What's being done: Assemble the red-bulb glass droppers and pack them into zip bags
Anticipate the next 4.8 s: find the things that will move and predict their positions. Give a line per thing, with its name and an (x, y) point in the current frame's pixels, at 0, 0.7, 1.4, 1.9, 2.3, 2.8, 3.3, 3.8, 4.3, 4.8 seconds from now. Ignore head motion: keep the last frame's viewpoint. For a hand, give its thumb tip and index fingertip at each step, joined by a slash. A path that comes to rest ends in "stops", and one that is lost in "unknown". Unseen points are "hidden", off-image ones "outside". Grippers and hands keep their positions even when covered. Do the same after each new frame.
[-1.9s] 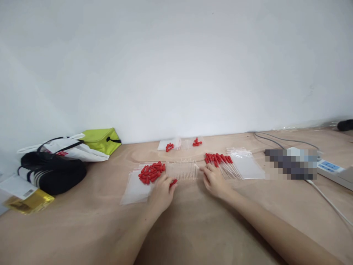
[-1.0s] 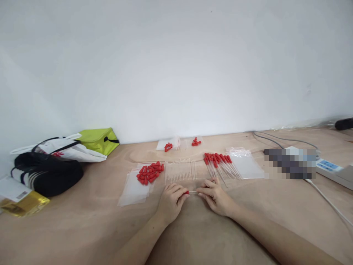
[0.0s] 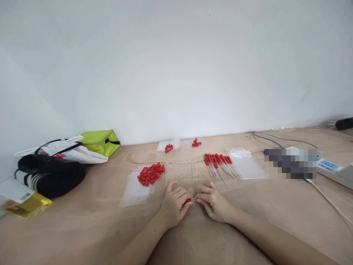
red rubber bulb: (188, 200) (216, 154) hidden hidden hidden hidden hidden hidden hidden hidden
clear glass dropper tube: (196, 199) (222, 163) hidden hidden hidden hidden hidden hidden hidden hidden
red rubber bulb: hidden hidden hidden hidden (156, 179) (189, 197) (186, 193) (186, 192) (188, 197) (187, 200)
clear glass dropper tube: hidden hidden hidden hidden (197, 166) (205, 186) (198, 191) (198, 192) (196, 197) (196, 199)
left hand: (190, 201)/(191, 204) (184, 194)/(185, 189) (184, 193)/(185, 191) (157, 177)/(155, 175) (160, 176)/(160, 174) (192, 205)/(189, 192) (188, 194)/(188, 195) (188, 193)/(190, 193) (191, 198)/(192, 202) (191, 200)/(193, 202)
right hand: (199, 198)/(200, 207) (220, 162)/(220, 161) (216, 164)/(218, 167) (197, 168)/(198, 164) (199, 168)/(198, 167) (208, 188)/(201, 186) (203, 193)/(196, 191) (203, 194)/(195, 191) (201, 194)/(196, 199) (196, 197)/(195, 203)

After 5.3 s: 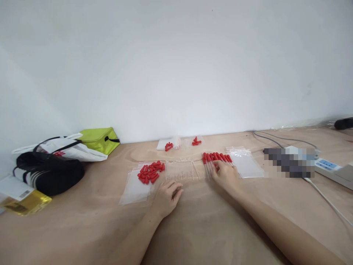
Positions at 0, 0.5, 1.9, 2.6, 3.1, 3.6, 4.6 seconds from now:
clear glass dropper tube: (195, 169) (195, 169) (201, 184) (197, 191) (196, 193) (196, 197) (213, 165)
left hand: (181, 190)/(183, 189) (183, 192)/(179, 196) (188, 193)/(188, 192) (189, 193)/(190, 193) (189, 194)/(190, 197) (191, 198)/(191, 201) (183, 193)/(185, 194)
right hand: (214, 167)/(213, 165) (206, 163)/(208, 164) (207, 186)/(202, 185) (203, 191)/(196, 191) (202, 192)/(197, 194) (199, 194)/(196, 200) (212, 163)/(216, 165)

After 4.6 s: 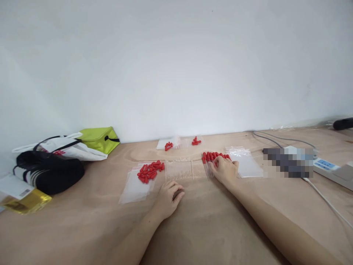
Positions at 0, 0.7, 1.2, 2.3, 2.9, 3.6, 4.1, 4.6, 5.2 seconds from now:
red rubber bulb: hidden hidden (168, 172) (187, 191) (186, 196) (186, 191) hidden hidden hidden
clear glass dropper tube: hidden (191, 165) (204, 170) (195, 191) (195, 195) (194, 192) (218, 166) hidden hidden
left hand: (182, 193)/(184, 193) (159, 168)/(161, 163) (170, 173)/(171, 172) (188, 191)/(191, 193) (190, 197)/(190, 199) (185, 192)/(188, 185) (184, 193)/(187, 190) (184, 193)/(187, 190) (153, 176)/(151, 177)
right hand: (211, 163)/(215, 165) (194, 167)/(196, 162) (210, 177)/(200, 169) (200, 191)/(195, 191) (199, 194)/(198, 197) (198, 193)/(198, 196) (218, 165)/(219, 165) (209, 166)/(209, 168) (193, 166)/(193, 163)

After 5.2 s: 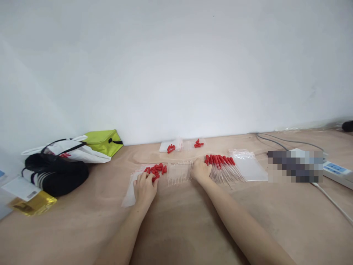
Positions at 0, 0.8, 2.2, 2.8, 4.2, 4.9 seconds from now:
red rubber bulb: (154, 178) (189, 196) (189, 204) (199, 165) (204, 161) (204, 161)
clear glass dropper tube: (192, 166) (200, 192) (197, 202) (205, 173) hidden hidden
clear glass dropper tube: hidden hidden hidden hidden (202, 169) (211, 175)
pile of red rubber bulbs: (154, 172) (154, 172) (154, 172) (154, 172) (155, 171) (170, 170)
clear zip bag: (135, 188) (135, 188) (135, 188) (135, 188) (136, 186) (154, 185)
left hand: (156, 179)/(154, 179) (189, 197)/(192, 197) (192, 204)/(193, 207) (179, 191)/(181, 185) (153, 169)/(150, 164) (173, 173)/(171, 166)
right hand: (196, 168)/(196, 166) (206, 194)/(202, 195) (202, 199)/(201, 206) (205, 175)/(203, 174) (209, 177)/(205, 170) (218, 184)/(212, 179)

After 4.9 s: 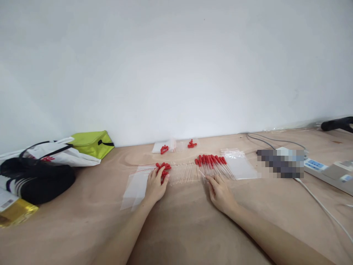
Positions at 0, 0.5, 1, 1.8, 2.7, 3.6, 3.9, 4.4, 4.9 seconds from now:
red rubber bulb: hidden (152, 165) (144, 169) (180, 193) (183, 200) (190, 174) (216, 157) hidden hidden
clear glass dropper tube: (204, 176) (202, 178) (201, 179) (191, 190) (191, 198) (199, 179) (223, 165) hidden hidden
clear zip bag: (145, 188) (149, 195) stops
left hand: (166, 175)/(164, 167) (155, 165)/(155, 163) (150, 166)/(151, 165) (182, 194)/(183, 194) (184, 200)/(186, 204) (179, 197)/(181, 188) (181, 200)/(185, 192) (180, 199)/(182, 198) (158, 170)/(157, 171)
right hand: (210, 184)/(205, 179) (208, 184)/(204, 183) (207, 184)/(204, 184) (198, 192)/(193, 193) (198, 197)/(195, 201) (204, 181)/(202, 183) (220, 164)/(220, 164) (211, 167)/(211, 169) (196, 172)/(199, 175)

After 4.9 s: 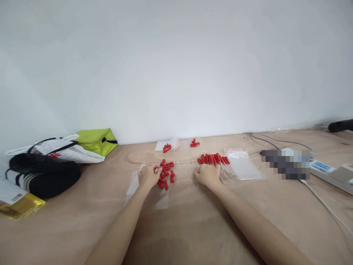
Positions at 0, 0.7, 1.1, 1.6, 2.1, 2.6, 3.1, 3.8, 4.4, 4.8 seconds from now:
red rubber bulb: (156, 169) (179, 193) (183, 195) (184, 193) (188, 201) (186, 203) (183, 195) (203, 158) hidden hidden
clear glass dropper tube: (197, 174) (205, 183) (195, 192) (195, 192) (195, 199) (195, 200) (192, 195) (205, 167) hidden hidden
clear glass dropper tube: hidden hidden hidden hidden hidden hidden hidden hidden (195, 168) (203, 173)
left hand: (160, 168)/(160, 168) (180, 187)/(185, 184) (186, 197)/(183, 197) (185, 194)/(183, 192) (189, 200)/(193, 204) (191, 203)/(191, 205) (185, 196)/(188, 193) (183, 196)/(184, 191) (183, 195)/(184, 194) (173, 177)/(170, 177)
right hand: (198, 171)/(201, 174) (205, 185)/(206, 190) (201, 193)/(198, 195) (201, 194)/(199, 196) (200, 196)/(197, 200) (199, 198)/(197, 202) (196, 197)/(195, 199) (204, 166)/(205, 166) (198, 169)/(198, 173) (206, 175)/(207, 179)

